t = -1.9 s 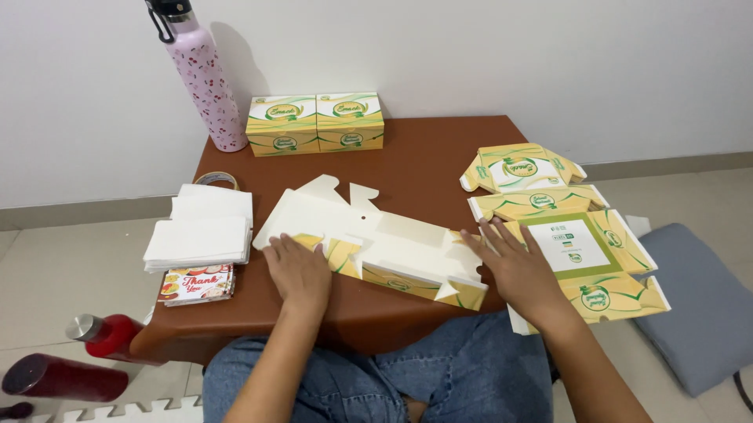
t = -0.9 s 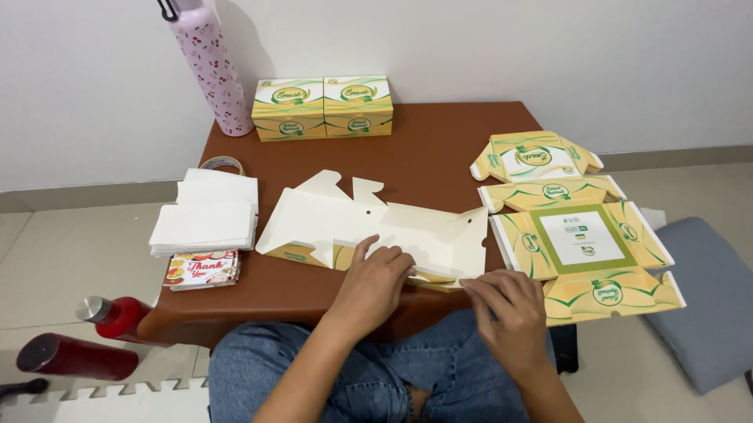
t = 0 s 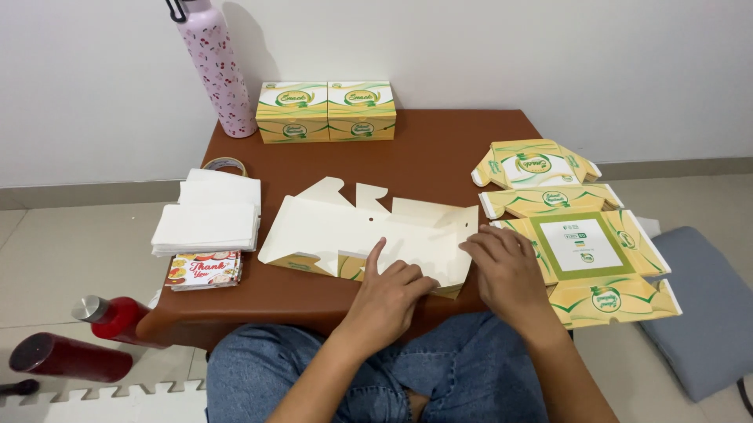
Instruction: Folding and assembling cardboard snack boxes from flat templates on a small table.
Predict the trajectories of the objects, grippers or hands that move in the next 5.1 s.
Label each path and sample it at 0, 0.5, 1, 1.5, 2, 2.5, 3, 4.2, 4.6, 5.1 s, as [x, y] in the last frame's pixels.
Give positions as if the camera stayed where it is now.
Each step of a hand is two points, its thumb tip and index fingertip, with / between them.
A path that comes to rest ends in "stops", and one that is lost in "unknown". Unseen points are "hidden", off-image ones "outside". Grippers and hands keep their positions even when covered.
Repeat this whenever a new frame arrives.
yellow-green snack box: [374, 240] [405, 233] [371, 242] [370, 249] [372, 241] [381, 236] [387, 230] [387, 221] [385, 225] [393, 221]
left hand: [419, 289]/[430, 288] [381, 276]/[394, 280] [393, 348]/[401, 300] [377, 350]/[368, 343] [378, 336]/[371, 335] [360, 304]/[357, 303] [377, 289]/[372, 287] [374, 288]/[374, 283] [332, 278]/[339, 257] [391, 312]/[399, 277]
right hand: [479, 261]/[465, 243] [510, 269]/[507, 260] [401, 367]/[392, 346] [421, 344]/[405, 298] [407, 287]/[410, 283] [391, 281]/[395, 279] [432, 263]/[424, 250] [406, 277]/[396, 271] [403, 276]/[392, 269] [445, 242]/[427, 225]

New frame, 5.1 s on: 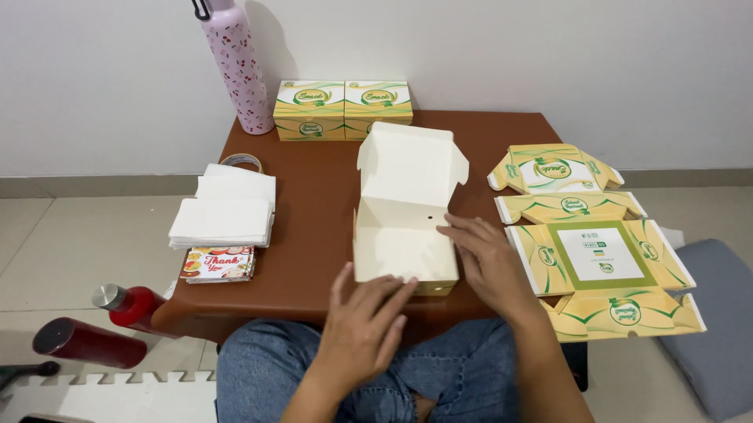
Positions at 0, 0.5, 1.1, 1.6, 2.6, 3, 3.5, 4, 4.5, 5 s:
left hand: [402, 315]/[412, 280] [364, 257]/[380, 256] [338, 237]/[346, 235] [360, 247]/[364, 242] [397, 304]/[390, 268] [374, 284]/[374, 278] [278, 286]/[276, 267] [193, 220]/[179, 219] [197, 223]/[187, 212] [202, 220]/[194, 216]
right hand: [459, 246]/[441, 228] [398, 294]/[398, 291] [403, 289]/[398, 284] [400, 289]/[396, 282] [416, 311]/[418, 267] [457, 285]/[450, 268] [366, 292]/[356, 270] [265, 238]/[253, 216] [266, 236]/[257, 223] [251, 224]/[248, 185]

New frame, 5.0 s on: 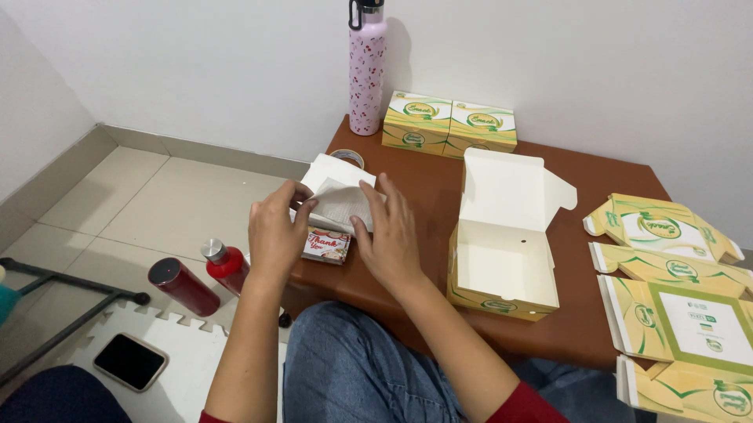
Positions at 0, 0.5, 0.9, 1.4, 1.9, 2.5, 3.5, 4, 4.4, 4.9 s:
yellow-green snack box: [506, 241] [506, 241] [506, 241] [506, 241] [506, 241] [506, 241] [505, 252] [513, 266] [513, 278] [513, 277]
white paper napkin: [341, 203] [383, 219] [369, 252] [403, 242] [531, 263] [515, 275] [568, 294] stops
white paper napkin: hidden [384, 253] [367, 269] [392, 269] stops
left hand: [312, 206]/[307, 201] [337, 220]/[333, 202] [343, 259]/[340, 243] [358, 245]/[354, 235] [440, 234]/[440, 228] [448, 256]/[461, 258] [453, 195]/[444, 187] [460, 239]/[453, 212] [448, 254]/[463, 229] [452, 272]/[463, 238]
right hand: [355, 218]/[361, 183] [402, 218]/[401, 201] [389, 248]/[387, 243] [411, 238]/[413, 239] [522, 255]/[526, 211] [520, 263]/[503, 253] [565, 204]/[575, 189] [555, 284]/[566, 237] [566, 279]/[556, 248] [552, 290]/[555, 258]

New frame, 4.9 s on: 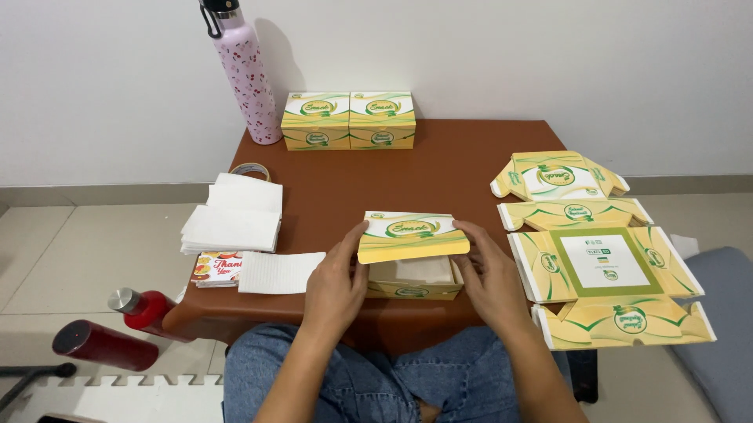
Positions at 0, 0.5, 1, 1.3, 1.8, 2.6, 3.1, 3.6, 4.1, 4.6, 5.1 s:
yellow-green snack box: [412, 250] [408, 255] [412, 257] [413, 258] [412, 258] [409, 256] [407, 256] [420, 237] [368, 125] [319, 96] [319, 90]
left hand: [361, 259]/[366, 224] [354, 242]/[359, 216] [360, 258]/[364, 225] [364, 271]/[363, 233] [357, 287]/[368, 261] [368, 292]/[372, 276] [363, 299]/[372, 281] [375, 280]/[389, 262] [332, 161]/[337, 147] [293, 123]/[294, 114] [292, 120]/[294, 108]
right hand: [456, 253]/[453, 223] [455, 248]/[452, 221] [449, 255]/[455, 226] [455, 267]/[452, 231] [472, 288]/[457, 262] [462, 296]/[459, 276] [465, 297]/[457, 282] [471, 280]/[470, 262] [410, 157]/[408, 145] [359, 118]/[353, 108] [359, 117]/[353, 106]

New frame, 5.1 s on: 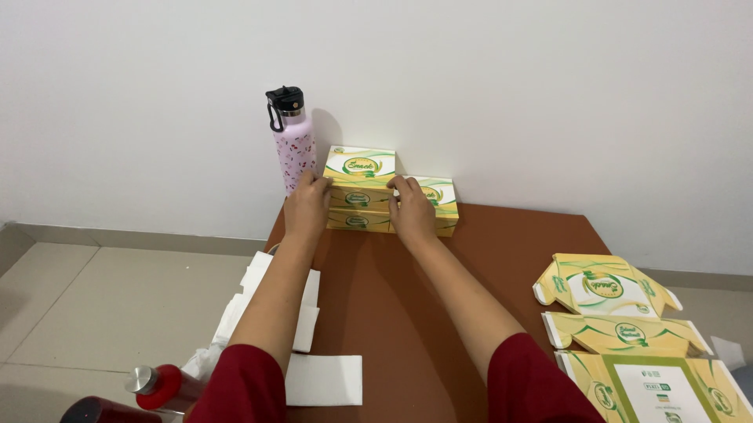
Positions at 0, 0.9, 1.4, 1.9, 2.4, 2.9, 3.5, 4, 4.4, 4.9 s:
flat snack box template: [647, 371] [647, 371] [640, 360] [629, 354] [629, 354] [636, 357] [639, 359] [647, 360] [636, 359] [473, 359]
left hand: [326, 195]/[329, 183] [464, 407]/[462, 368] outside/[561, 392] outside outside outside outside outside [549, 397]/[565, 354] [368, 345]/[363, 303]
right hand: [395, 200]/[390, 189] [477, 420]/[487, 375] outside/[600, 397] outside outside outside outside outside outside outside/[644, 407]

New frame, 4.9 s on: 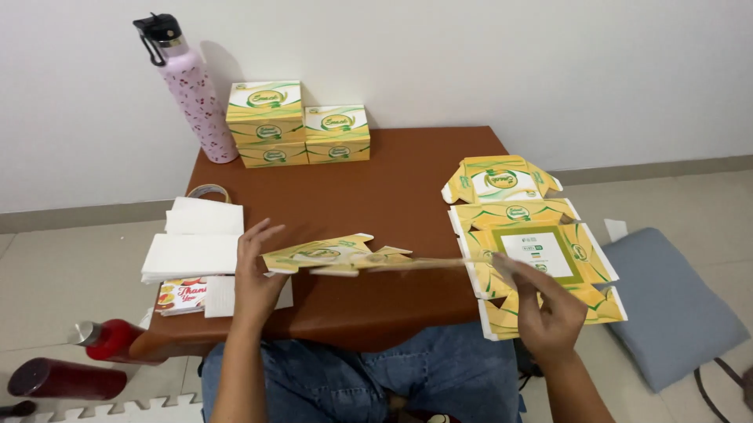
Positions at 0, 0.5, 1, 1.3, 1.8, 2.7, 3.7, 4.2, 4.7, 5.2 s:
flat snack box template: [388, 258] [340, 229] [350, 253] [333, 253] [341, 254] [340, 251] [350, 247] [350, 245] [370, 247] [378, 241]
left hand: [297, 266]/[283, 229] [235, 218]/[205, 199] [332, 286]/[321, 250] [364, 294]/[349, 260] [366, 292]/[348, 259] [365, 290]/[346, 259] [390, 316]/[367, 270] [391, 313]/[379, 264] [362, 291]/[357, 267] [365, 293]/[356, 265]
right hand: [520, 275]/[514, 261] [439, 197]/[442, 193] [434, 246]/[437, 220] [387, 263]/[396, 242] [379, 210]/[396, 193] [397, 334]/[399, 293] [433, 303]/[421, 278] [418, 289]/[415, 284] [441, 273]/[436, 243] [449, 270]/[453, 244]

